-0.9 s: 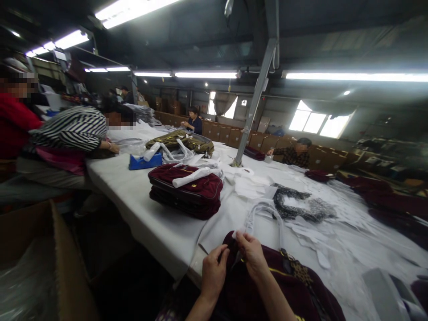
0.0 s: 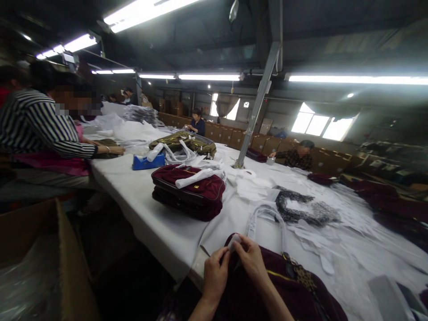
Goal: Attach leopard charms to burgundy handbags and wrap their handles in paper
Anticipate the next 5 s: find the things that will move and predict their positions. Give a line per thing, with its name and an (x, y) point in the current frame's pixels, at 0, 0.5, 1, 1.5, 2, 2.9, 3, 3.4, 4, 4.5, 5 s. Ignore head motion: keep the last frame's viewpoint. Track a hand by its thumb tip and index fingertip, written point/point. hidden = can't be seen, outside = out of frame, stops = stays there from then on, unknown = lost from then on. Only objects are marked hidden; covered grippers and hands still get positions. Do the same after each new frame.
burgundy handbag with wrapped handles: (282, 288) (282, 287) (283, 286) (281, 286) (281, 287) (284, 290) (284, 292) (286, 298) stops
small white wrapping paper: (233, 242) (229, 242) (223, 243) (223, 245) (222, 244) (222, 245) (223, 244) (228, 243) (229, 245) (233, 247) (236, 249)
left hand: (228, 251)/(232, 249) (226, 254)/(220, 239) (222, 245)/(224, 249) (222, 247)/(218, 242) (223, 245)/(225, 248) (222, 247)/(223, 244) (222, 247)/(224, 245) (227, 249)/(228, 245) (230, 251)/(231, 250) (231, 259)/(236, 252) (232, 264)/(237, 252)
right hand: (234, 241)/(232, 238) (232, 243)/(231, 228) (232, 240)/(229, 232) (228, 243)/(224, 245) (229, 245)/(224, 240) (229, 245)/(222, 245) (229, 245)/(223, 244) (231, 246)/(227, 248) (233, 247)/(229, 250) (235, 249)/(233, 255) (236, 245)/(235, 254)

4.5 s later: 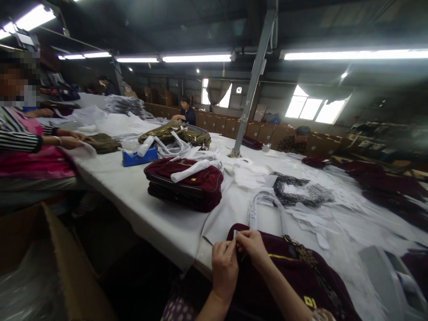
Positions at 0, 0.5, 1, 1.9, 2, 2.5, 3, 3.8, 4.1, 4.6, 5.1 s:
burgundy handbag with wrapped handles: (288, 276) (289, 278) (289, 277) (278, 279) (276, 278) (275, 274) (277, 277) (288, 280) (284, 279) (284, 276) (279, 274)
piece of clear tape: hidden hidden hidden hidden outside outside outside (234, 241) (232, 240) (233, 237) (230, 235)
left hand: (234, 247)/(238, 240) (235, 251)/(239, 240) (237, 243)/(237, 245) (236, 245)/(232, 242) (236, 245)/(231, 242) (237, 244)/(230, 240) (237, 244)/(231, 243) (233, 242)/(233, 243) (231, 241)/(232, 243) (229, 241)/(225, 234) (231, 240)/(233, 242)
right hand: (237, 237)/(235, 243) (238, 233)/(238, 242) (239, 235)/(237, 241) (400, 290)/(387, 291) outside outside outside (234, 242)/(233, 249) (234, 240)/(235, 249) (234, 238)/(235, 247) (233, 239)/(235, 245)

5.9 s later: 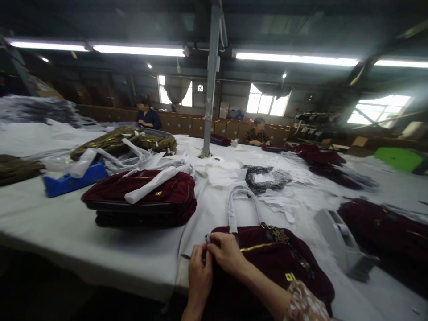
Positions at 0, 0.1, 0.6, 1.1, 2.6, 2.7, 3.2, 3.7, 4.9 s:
burgundy handbag with wrapped handles: (271, 272) (270, 269) (267, 263) (262, 244) (282, 216) (281, 216) (279, 219) (292, 216) (281, 209)
white paper handle tie: hidden hidden hidden hidden (274, 182) (269, 177) (245, 181) (252, 180) (246, 175)
left hand: (211, 249)/(212, 249) (210, 250)/(211, 251) (204, 252)/(201, 249) unknown
right hand: (213, 245)/(211, 251) (213, 245)/(210, 250) (213, 245)/(209, 248) (235, 214)/(235, 214) (283, 174)/(279, 174) (280, 172)/(276, 172) (258, 180)/(258, 183) (276, 176)/(273, 178) (257, 165)/(255, 169)

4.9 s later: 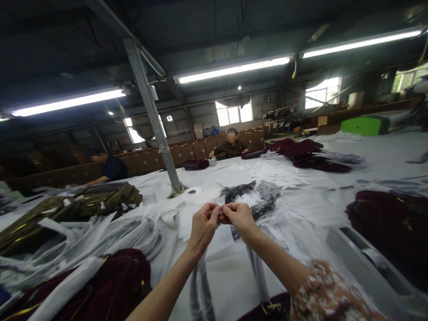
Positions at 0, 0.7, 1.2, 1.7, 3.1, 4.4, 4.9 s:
burgundy handbag with wrapped handles: (271, 310) outside outside outside outside outside outside
white paper handle tie: (221, 212) (219, 200) (214, 198) (213, 226) stops
leopard charm with braided strap: (294, 319) (294, 319) (294, 319) (294, 319) (294, 319) outside outside
left hand: (219, 205)/(220, 210) (217, 196)/(217, 198) (216, 194)/(213, 195) (200, 205)/(197, 206) outside/(222, 319) outside outside
right hand: (219, 206)/(219, 211) (221, 204)/(221, 205) (215, 207)/(213, 206) (251, 237)/(249, 235) unknown

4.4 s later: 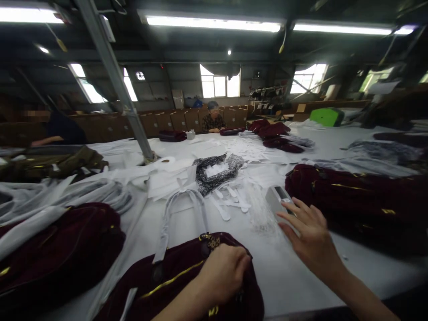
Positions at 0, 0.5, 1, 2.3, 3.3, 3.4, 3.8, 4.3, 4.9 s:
leopard charm with braided strap: (215, 244) (216, 248) (211, 251) (198, 279) (190, 275) (190, 275) (190, 272) (192, 270) (190, 274)
thin plastic tag fastener: hidden (235, 270) hidden (210, 252) (207, 253) stops
left hand: (248, 254)/(245, 272) (226, 259)/(225, 277) (205, 232)/(205, 245) (202, 248)/(203, 250) (203, 252)/(199, 254) stops
right hand: (273, 232)/(269, 226) (240, 267)/(240, 277) (215, 254)/(214, 258) (218, 252)/(215, 260) (215, 250)/(216, 260) (215, 250)/(216, 261) (215, 249)/(215, 260) (212, 252)/(210, 261) (210, 249)/(207, 258)

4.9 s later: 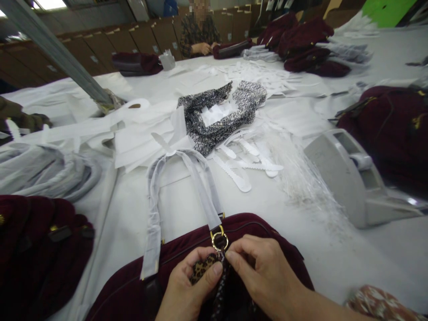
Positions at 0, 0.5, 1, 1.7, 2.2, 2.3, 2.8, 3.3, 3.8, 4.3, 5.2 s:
burgundy handbag with wrapped handles: (199, 284) (199, 284) (199, 284) (199, 284) (199, 284) (199, 284) (199, 284) (199, 284) (199, 284) (204, 278) (207, 278)
leopard charm with braided strap: (205, 267) (205, 279) (211, 272) (214, 276) (219, 272) (219, 272) (223, 270) (219, 272) (219, 278) (224, 255) (222, 257)
thin plastic tag fastener: (225, 255) (227, 255) (222, 250) (222, 245) (222, 241) (226, 234) (229, 235) (221, 238) hidden hidden hidden
left hand: (224, 263)/(219, 256) (212, 249)/(218, 251) (215, 251)/(216, 247) (211, 252)/(215, 261) (224, 248)/(217, 247) (225, 251)/(218, 247) (226, 254)/(220, 242) (216, 239)/(218, 240) (203, 241)/(208, 249) (215, 243)/(218, 236) (213, 238)/(226, 234)
right hand: (233, 253)/(230, 267) (237, 256)/(220, 238) (233, 249)/(216, 241) (223, 258)/(216, 266) (225, 242)/(224, 249) (226, 239)/(224, 244) (242, 238)/(240, 248) (229, 238)/(225, 250) (215, 247)/(212, 255) (228, 229)/(221, 229) (232, 234)/(238, 247)

